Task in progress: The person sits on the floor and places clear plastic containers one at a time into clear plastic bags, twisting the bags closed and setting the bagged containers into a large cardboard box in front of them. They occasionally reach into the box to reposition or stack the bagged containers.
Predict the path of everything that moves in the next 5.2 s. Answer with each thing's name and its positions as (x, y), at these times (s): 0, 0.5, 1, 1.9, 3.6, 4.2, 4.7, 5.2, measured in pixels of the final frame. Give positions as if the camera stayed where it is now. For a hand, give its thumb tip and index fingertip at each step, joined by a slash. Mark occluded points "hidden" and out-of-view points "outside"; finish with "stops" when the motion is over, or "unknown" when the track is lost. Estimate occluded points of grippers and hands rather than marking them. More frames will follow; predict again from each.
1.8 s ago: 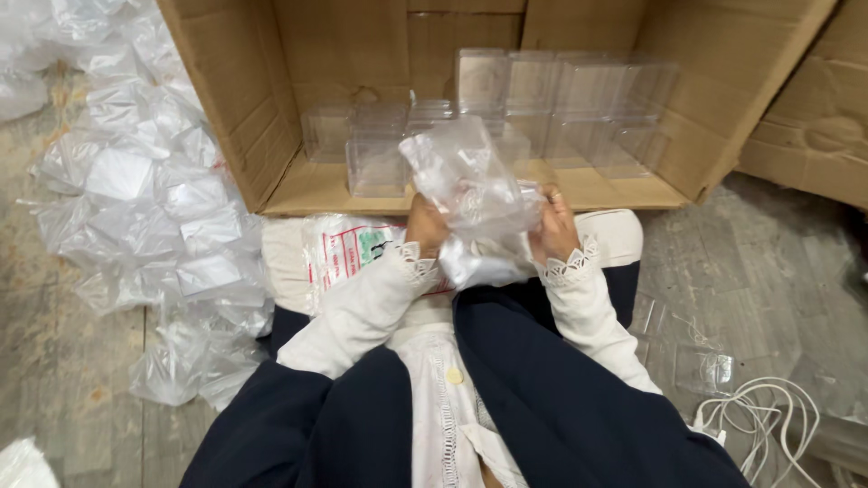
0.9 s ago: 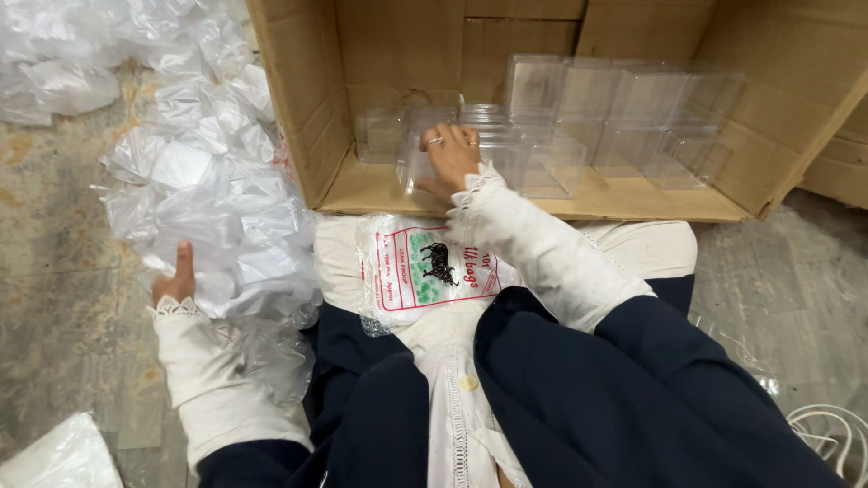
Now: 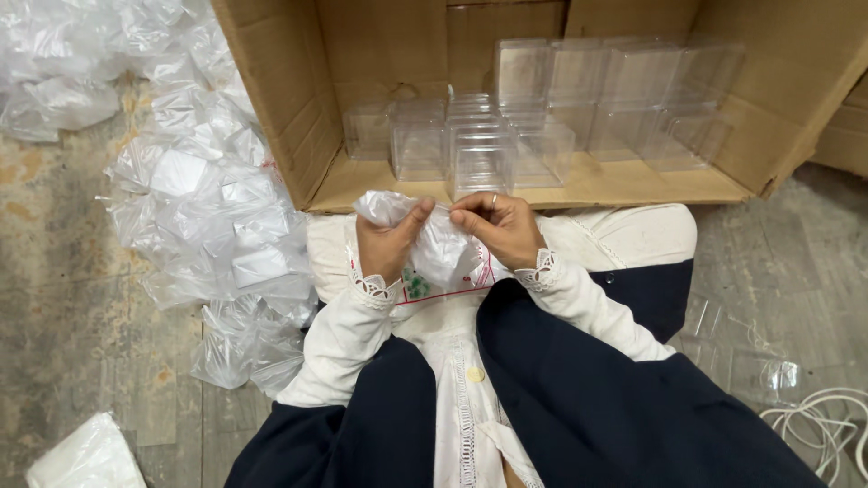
bunch of clear plastic bags: (423, 233) (452, 233) (402, 229) hidden (573, 358) (419, 243) (422, 259) (423, 318)
clear plastic container: (480, 168) (480, 168) (480, 168) (412, 320) (207, 250) stops
clear plastic bag: (445, 244) (468, 245) (451, 268) (410, 308) (207, 250) stops
clear plastic container: (419, 149) (419, 149) (419, 149) (419, 149) (448, 170) (436, 181) stops
clear plastic bag: hidden hidden hidden hidden hidden hidden (436, 277) (441, 303)
left hand: (428, 199)/(424, 210) (448, 204)/(449, 212) (422, 226)/(444, 233) (390, 264)/(394, 278) outside (407, 196)/(415, 171) (422, 229)/(422, 241) (391, 252)/(403, 253)
right hand: (461, 211)/(456, 205) (479, 192)/(477, 201) (499, 210)/(495, 209) (423, 217)/(428, 227) (463, 189)/(434, 133) (480, 221)/(469, 185) (447, 226)/(445, 229) (466, 246)/(467, 251)

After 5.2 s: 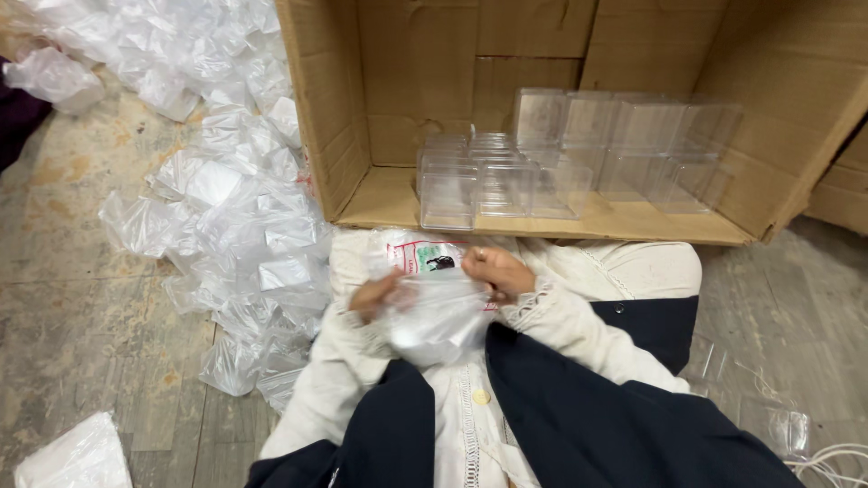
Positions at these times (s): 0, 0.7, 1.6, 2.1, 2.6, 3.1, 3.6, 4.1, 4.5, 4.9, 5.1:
bunch of clear plastic bags: (420, 332) (394, 300) (396, 255) (397, 221) (429, 260) (435, 270) (398, 240) (349, 257) (333, 370) (191, 290) (213, 282)
clear plastic container: (446, 198) (414, 273) (199, 182) stops
clear plastic bag: (439, 312) (414, 290) (190, 182) (200, 181) stops
clear plastic container: hidden (434, 187) (434, 187) (434, 187) (434, 187) (434, 187) (442, 193) (391, 252) (394, 338) (154, 216) (170, 223)
clear plastic bag: hidden hidden hidden hidden (445, 271) (447, 284) (439, 241) (388, 267) (395, 344) (150, 221) (164, 224)
left hand: (396, 263)/(407, 266) (390, 247)/(386, 248) (182, 176)/(155, 202) (350, 203)/(370, 183) (429, 227)/(428, 221) (438, 228)/(435, 239) (410, 183)/(408, 185) (362, 242)/(367, 237) (377, 324)/(387, 309) (139, 227)/(167, 244) (156, 217)/(183, 256)
right hand: (469, 262)/(469, 268) (447, 244)/(446, 254) (445, 258)/(450, 262) (419, 259)/(420, 224) (454, 220)/(453, 220) (466, 221)/(462, 225) (477, 196)/(480, 191) (434, 229)/(437, 239) (374, 256)/(368, 253) (491, 113)/(506, 82) (552, 123)/(560, 98)

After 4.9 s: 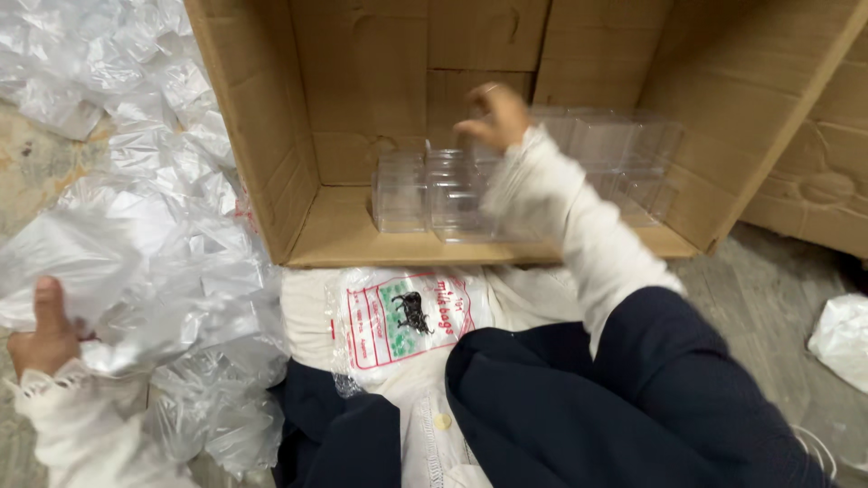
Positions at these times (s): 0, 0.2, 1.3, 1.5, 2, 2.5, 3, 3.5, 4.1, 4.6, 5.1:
bunch of clear plastic bags: (129, 346) (155, 330) (320, 301) (331, 265) (369, 283) (404, 301) (375, 317) (349, 334) (362, 319) (357, 338) (361, 299)
clear plastic container: (71, 264) (91, 267) (148, 198) stops
clear plastic bag: (65, 268) (83, 268) (137, 202) stops
clear plastic container: (497, 133) (496, 133) (401, 217) (409, 232) stops
clear plastic container: hidden hidden hidden hidden hidden (539, 144) (544, 140) (548, 136) (472, 227) stops
clear plastic container: hidden hidden hidden hidden hidden hidden hidden hidden (538, 132) (534, 133) (537, 200)
left hand: (52, 282)/(90, 294) (72, 264)/(113, 303) (325, 235)/(324, 232) (300, 213)/(326, 209) (319, 235)/(341, 218) (405, 270)/(398, 274) (366, 282)/(360, 284) (326, 280)/(322, 282) (350, 269)/(348, 261) (341, 276)/(337, 277) (358, 262)/(355, 257)
right hand: (458, 128)/(471, 96) (515, 134)/(522, 108) (429, 241)/(384, 186) (403, 233)/(390, 166) (393, 311)/(395, 266) (432, 264)/(430, 264) (510, 151)/(520, 129) (529, 163)/(536, 125) (465, 237)/(461, 188) (526, 156)/(536, 124) (544, 225)/(538, 173)

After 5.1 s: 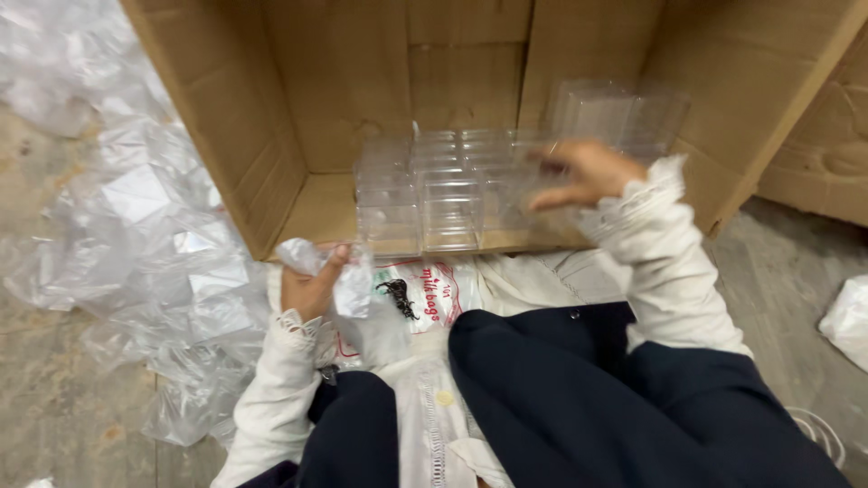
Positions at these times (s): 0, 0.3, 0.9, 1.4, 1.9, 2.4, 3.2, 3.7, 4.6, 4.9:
bunch of clear plastic bags: (350, 287) (372, 273) (392, 284) (336, 282) (360, 308) (326, 312) (193, 328) (344, 271) (382, 288) (389, 296)
clear plastic container: (389, 224) (389, 224) (389, 224) (389, 224) (364, 265) (337, 305) (123, 257) (142, 271) stops
clear plastic bag: hidden hidden (398, 295) (371, 271) (369, 279) (341, 306) (111, 252) (136, 274) stops
left hand: (344, 251)/(343, 245) (373, 240)/(376, 235) (393, 247)/(395, 260) (339, 230)/(347, 225) (348, 305)/(331, 249) (316, 273)/(329, 273) (137, 257)/(132, 261) (291, 235)/(309, 214) (382, 264)/(376, 253) (388, 262)/(387, 264)
right hand: (535, 207)/(529, 152) (474, 219)/(478, 172) (417, 229)/(414, 236) (426, 215)/(426, 204) (407, 222)/(409, 232) (387, 235)/(391, 247) (339, 279)/(343, 262) (363, 288)/(357, 254) (405, 250)/(401, 248) (411, 244)/(410, 248)

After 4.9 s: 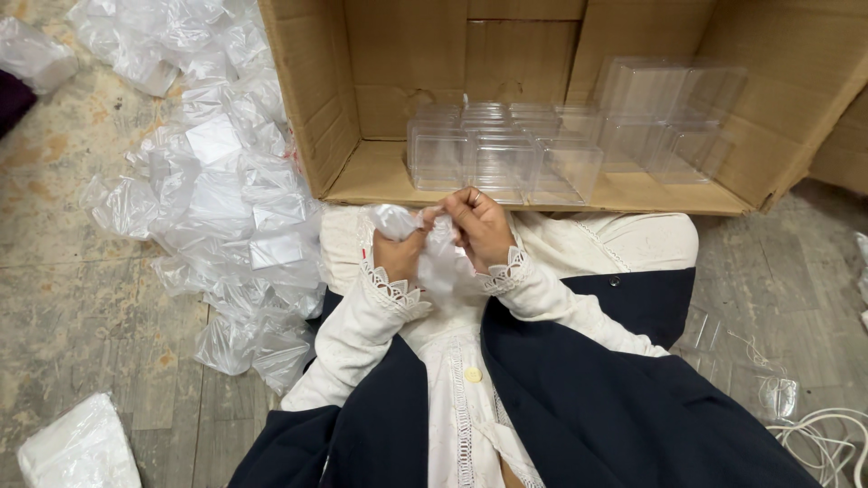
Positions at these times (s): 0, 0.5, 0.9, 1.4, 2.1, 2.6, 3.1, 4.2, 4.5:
bunch of clear plastic bags: (430, 251) (432, 253) (432, 253) (398, 256) (403, 232) (360, 327) (158, 255) (411, 181) (412, 178)
clear plastic container: (503, 167) (503, 167) (503, 167) (503, 167) (440, 228) (423, 291) (207, 225) (212, 204) (212, 204)
clear plastic bag: (439, 258) (439, 260) (442, 261) (451, 278) (430, 244) (415, 303) (200, 224) (205, 204) (205, 204)
clear plastic container: (689, 150) (689, 150) (689, 150) (689, 150) (689, 150) (689, 150) (687, 150) (647, 99) (638, 95)
left hand: (432, 217)/(430, 222) (430, 219)/(426, 229) (427, 212)/(427, 222) (416, 226)/(422, 221) (415, 252)/(424, 243) (383, 268)/(394, 261) (197, 242)/(189, 245) (438, 193)/(409, 179) (433, 189)/(407, 177)
right hand: (455, 202)/(453, 206) (448, 212)/(446, 215) (449, 211)/(449, 218) (506, 214)/(505, 206) (485, 199)/(487, 204) (434, 225)/(440, 222) (649, 157)/(699, 123) (616, 141)/(643, 69) (619, 116)/(647, 53)

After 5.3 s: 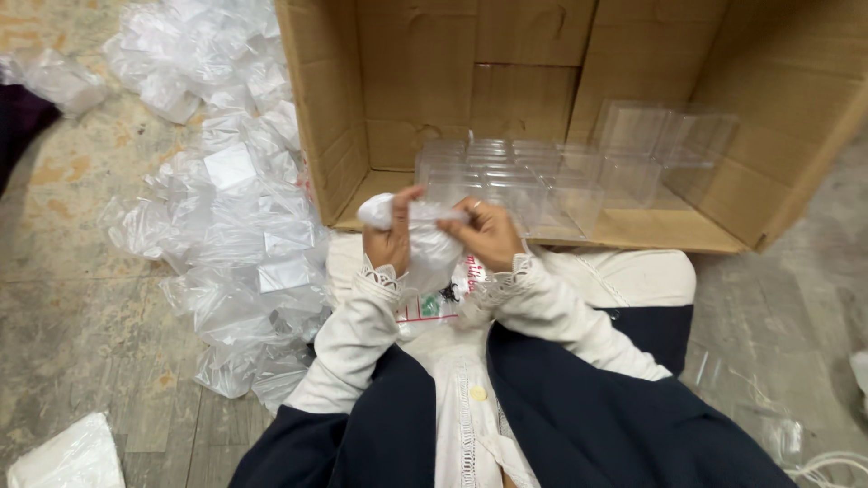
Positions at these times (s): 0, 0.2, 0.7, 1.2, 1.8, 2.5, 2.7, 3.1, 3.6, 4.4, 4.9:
bunch of clear plastic bags: (420, 237) (437, 244) (433, 257) (440, 261) (440, 280) (426, 260) (403, 259) (352, 360) (227, 273) (413, 263) (427, 271)
clear plastic container: hidden (451, 196) (451, 196) (451, 196) (451, 196) (446, 203) (425, 226) (379, 322) (214, 206) (213, 197) (213, 197)
clear plastic bag: hidden (454, 256) (447, 282) (451, 277) (448, 289) (424, 206) (395, 225) (380, 319) (208, 207) stops
left hand: (405, 203)/(418, 192) (444, 215)/(439, 216) (447, 232)/(440, 225) (443, 224)/(437, 233) (441, 235)/(445, 242) (406, 216)/(394, 204) (387, 221)/(377, 208) (366, 306)/(373, 290) (224, 210)/(213, 242) (413, 237)/(414, 221) (423, 244)/(425, 245)
right hand: (442, 231)/(442, 226) (481, 215)/(483, 204) (467, 235)/(462, 230) (467, 229)/(464, 227) (465, 237)/(467, 244) (478, 190)/(482, 191) (453, 215)/(456, 223) (387, 252)/(389, 258) (403, 256)/(411, 254) (435, 227)/(435, 230) (444, 229)/(445, 244)

